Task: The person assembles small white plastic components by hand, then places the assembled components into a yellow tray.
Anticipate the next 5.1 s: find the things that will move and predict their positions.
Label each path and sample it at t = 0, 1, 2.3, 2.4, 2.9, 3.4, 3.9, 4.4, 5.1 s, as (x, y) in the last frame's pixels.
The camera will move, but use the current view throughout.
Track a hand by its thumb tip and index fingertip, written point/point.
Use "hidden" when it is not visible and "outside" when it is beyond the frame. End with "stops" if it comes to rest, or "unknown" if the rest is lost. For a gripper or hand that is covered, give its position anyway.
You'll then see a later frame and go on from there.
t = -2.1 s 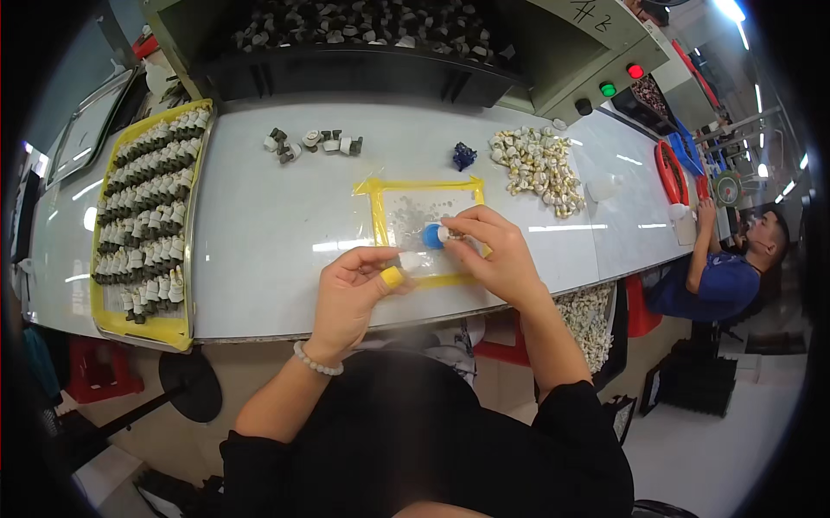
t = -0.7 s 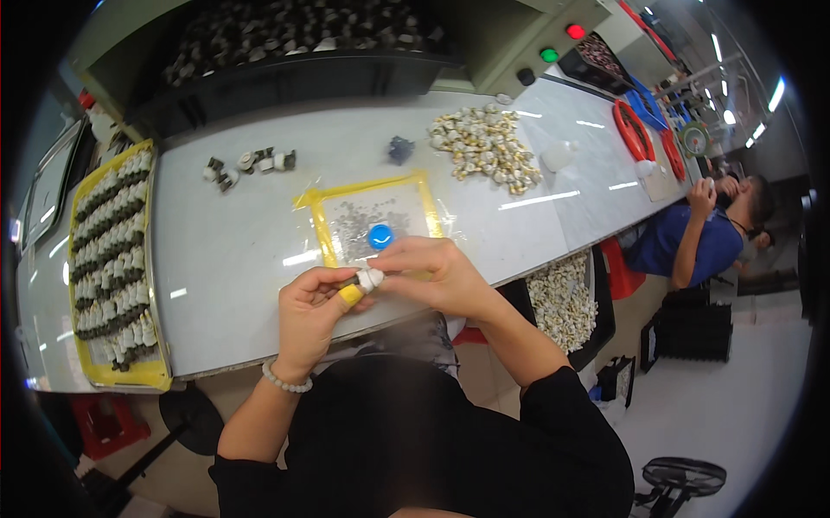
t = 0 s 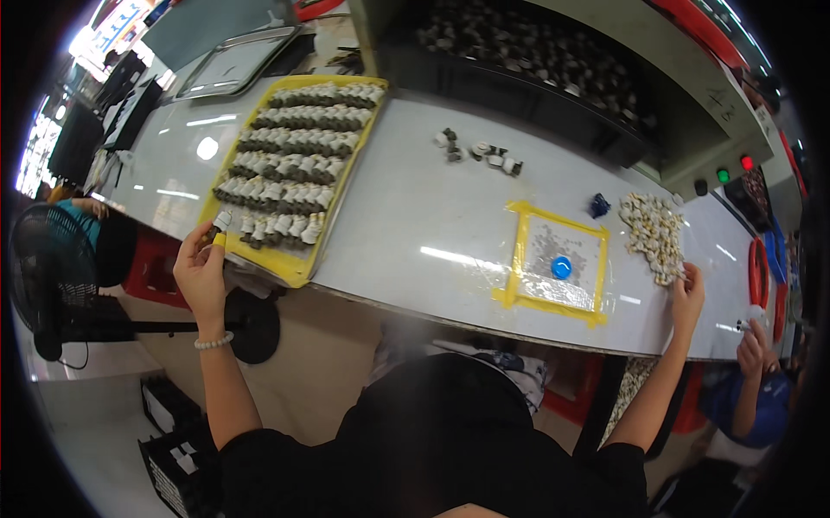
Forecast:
white and dark figurine body: (220, 224) (243, 226) (243, 226) (243, 226) (243, 226) hidden hidden hidden hidden
white and gold figurine head: (226, 214) (246, 214) (246, 214) (246, 214) (246, 214) hidden hidden hidden hidden
white and dark figurine body: (454, 153) (454, 153) (537, 281) (536, 282) (536, 290) (472, 260) (206, 234) (220, 238) (224, 225)
white and gold figurine head: (682, 273) (608, 284) (569, 271) (567, 275) (546, 291) (481, 258) (213, 224) (226, 227) (228, 213)
white and gold figurine head: hidden hidden hidden hidden hidden hidden (667, 275) (613, 281) (598, 285)
left hand: (215, 242)/(209, 221) (425, 196)/(436, 160) (524, 285)/(528, 270) (523, 286)/(527, 271) (524, 292)/(530, 277) (457, 267)/(458, 245) (205, 244)/(199, 226) (219, 249)/(214, 230) (429, 145)/(436, 127)
right hand: (679, 279)/(684, 263) (610, 293)/(615, 278) (571, 283)/(571, 263) (569, 286)/(566, 267) (553, 299)/(550, 277) (636, 285)/(639, 270) (669, 280)/(672, 275) (621, 289)/(619, 276) (604, 293)/(605, 280)

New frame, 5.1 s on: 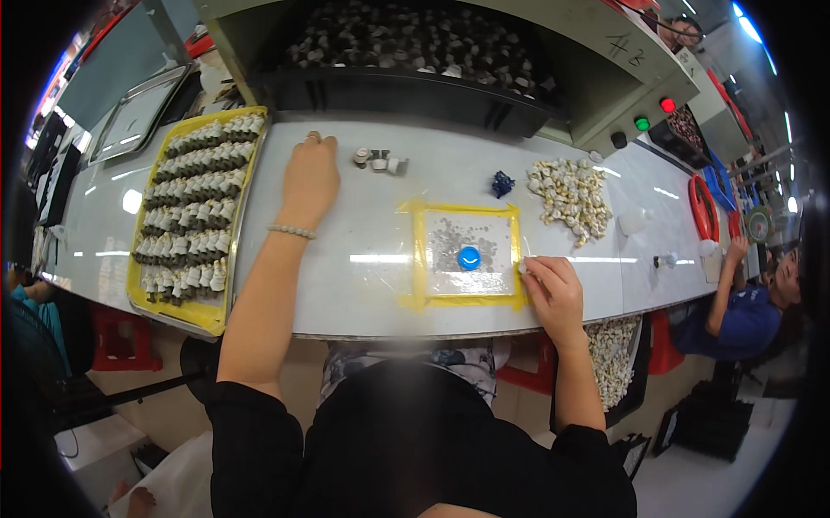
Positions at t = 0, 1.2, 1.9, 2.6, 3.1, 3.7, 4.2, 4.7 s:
white and dark figurine body: hidden (438, 279) (442, 286) (441, 285) (443, 285) (444, 284) (441, 290) (399, 289)
white and gold figurine head: (523, 268) (478, 259) (464, 281) (480, 257) (473, 261) (466, 280) (453, 288) (415, 284)
left hand: (324, 162)/(329, 142) (422, 283)/(428, 266) (427, 290)/(433, 273) (426, 289)/(431, 273) unknown
right hand: (531, 274)/(530, 262) (487, 269)/(478, 252) (467, 292)/(462, 269) (488, 268)/(483, 249) (486, 267)/(476, 253) (469, 292)/(464, 268) (462, 299)/(454, 277) (585, 237)/(595, 232)

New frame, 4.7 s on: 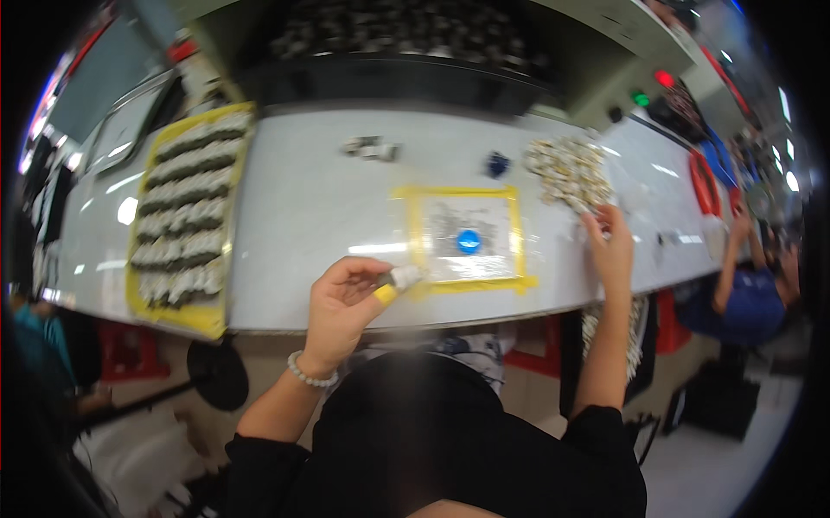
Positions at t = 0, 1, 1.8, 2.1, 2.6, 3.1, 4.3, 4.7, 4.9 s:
white and dark figurine body: (399, 278) (154, 294) hidden hidden hidden hidden hidden hidden hidden
white and gold figurine head: (415, 273) (152, 282) hidden hidden hidden hidden hidden hidden hidden
white and dark figurine body: (353, 148) (353, 148) (353, 148) (355, 159) (359, 177) hidden (434, 270) stops
white and gold figurine head: hidden (592, 209) (579, 213) (565, 211) (579, 214) (584, 207) (476, 242) (473, 241) (468, 237)
left hand: (383, 286)/(379, 262) (159, 302)/(147, 289) (172, 282)/(159, 262) (357, 168)/(351, 139) (369, 207)/(368, 197) (397, 214)/(388, 209) (427, 272)/(425, 254) stops
right hand: (588, 217)/(598, 212) (588, 220)/(589, 208) (584, 225)/(583, 212) (573, 231)/(573, 216) (582, 224)/(584, 211) (582, 222)/(585, 204) (485, 251)/(479, 234) (483, 254)/(480, 244) (479, 252)/(477, 243)

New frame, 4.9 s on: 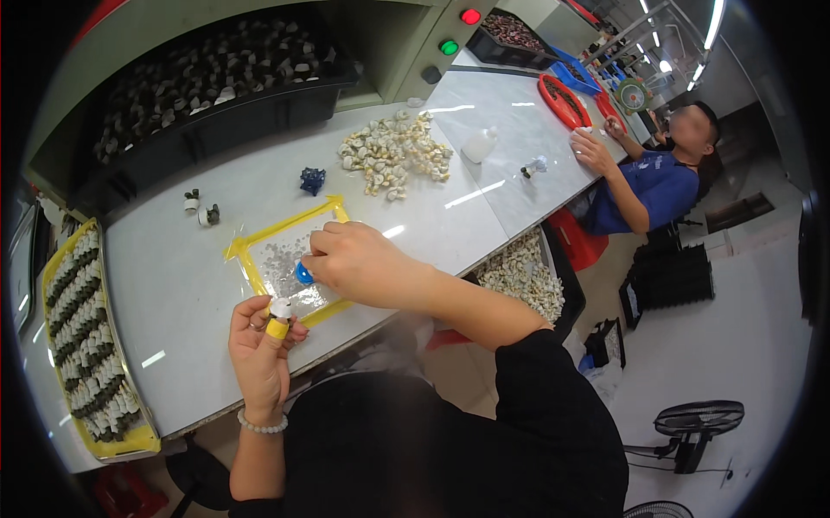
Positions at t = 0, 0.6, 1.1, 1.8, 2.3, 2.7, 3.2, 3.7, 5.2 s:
white and dark figurine body: (280, 311) (296, 309) (294, 310) (300, 314) (311, 310) (260, 334) (90, 452) (92, 443) (94, 433)
white and gold figurine head: (306, 265) (316, 264) (313, 298) (313, 305) (323, 302) (272, 320) (86, 440) (88, 433) (89, 426)
blue-gray figurine: (534, 168) (534, 168) (534, 168) (534, 168) (534, 168) (534, 168) (536, 155) (398, 191) hidden
left hand: (278, 319)/(272, 298) (288, 317)/(284, 298) (285, 322)/(282, 300) (291, 325)/(289, 304) (302, 325)/(298, 307) (256, 354)/(241, 332) (96, 454)/(85, 448) (100, 442)/(87, 432) unknown
right hand: (324, 275)/(318, 267) (326, 274)/(311, 253) (321, 306)/(304, 286) (325, 313)/(306, 293) (359, 285)/(345, 263) (545, 164)/(571, 154) (536, 150)/(537, 145) (420, 180)/(421, 144) outside

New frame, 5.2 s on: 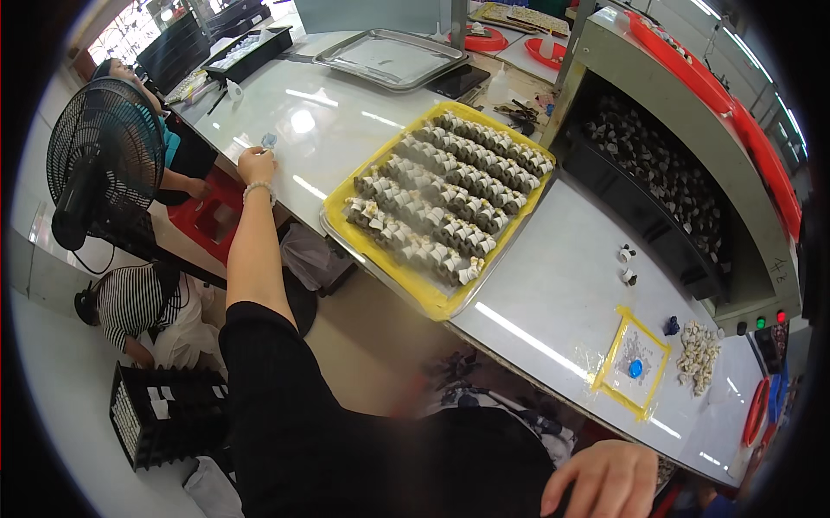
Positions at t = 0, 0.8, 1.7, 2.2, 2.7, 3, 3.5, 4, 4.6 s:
blue-gray figurine: (268, 142) (244, 133) (269, 119) hidden hidden hidden hidden hidden hidden
translucent glue bottle: (719, 390) (719, 390) (719, 390) (719, 390) (718, 394) (686, 404) (660, 389) (663, 382) (670, 388)
left hand: (269, 150)/(264, 148) (246, 137)/(241, 138) (269, 163)/(265, 152) (543, 349)/(556, 311) (548, 349)/(559, 326) (547, 353)/(556, 335) stops
right hand: outside (540, 404)/(532, 376) (524, 398)/(527, 370) (699, 404)/(716, 402) (714, 389)/(718, 384) (680, 406)/(681, 388) (640, 401)/(652, 385) stops

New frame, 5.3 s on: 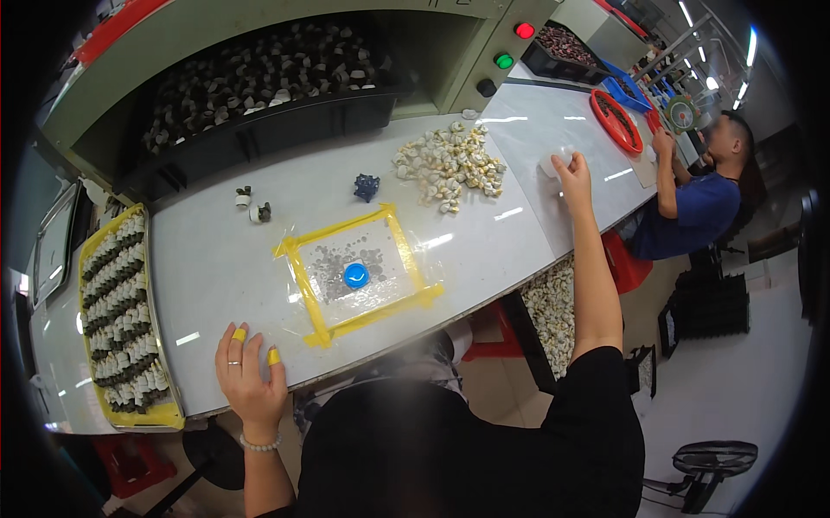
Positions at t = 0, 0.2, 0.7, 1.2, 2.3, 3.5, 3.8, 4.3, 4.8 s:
white and dark figurine body: (259, 212) (259, 212) (264, 214) (288, 275) (314, 316) (336, 313) (339, 319) (222, 327) hidden
white and gold figurine head: hidden hidden (448, 205) (409, 250) (375, 271) (349, 305) (351, 313) (223, 310) hidden
white and gold figurine head: hidden hidden hidden hidden hidden hidden hidden (441, 186) (404, 260)
left hand: (267, 358)/(258, 341) (265, 358)/(255, 339) (264, 231)/(261, 205) (288, 282)/(284, 262) (316, 332)/(307, 302) (329, 325)/(326, 303) (332, 327)/(332, 308) (227, 342)/(218, 324) (256, 200)/(245, 185)
right hand: (551, 158)/(559, 152) (550, 160)/(564, 154) (449, 215)/(449, 200) (416, 257)/(409, 239) (386, 276)/(374, 260) (360, 312)/(343, 291) (362, 319)/(346, 302) (425, 198)/(440, 182) (413, 264)/(406, 251)

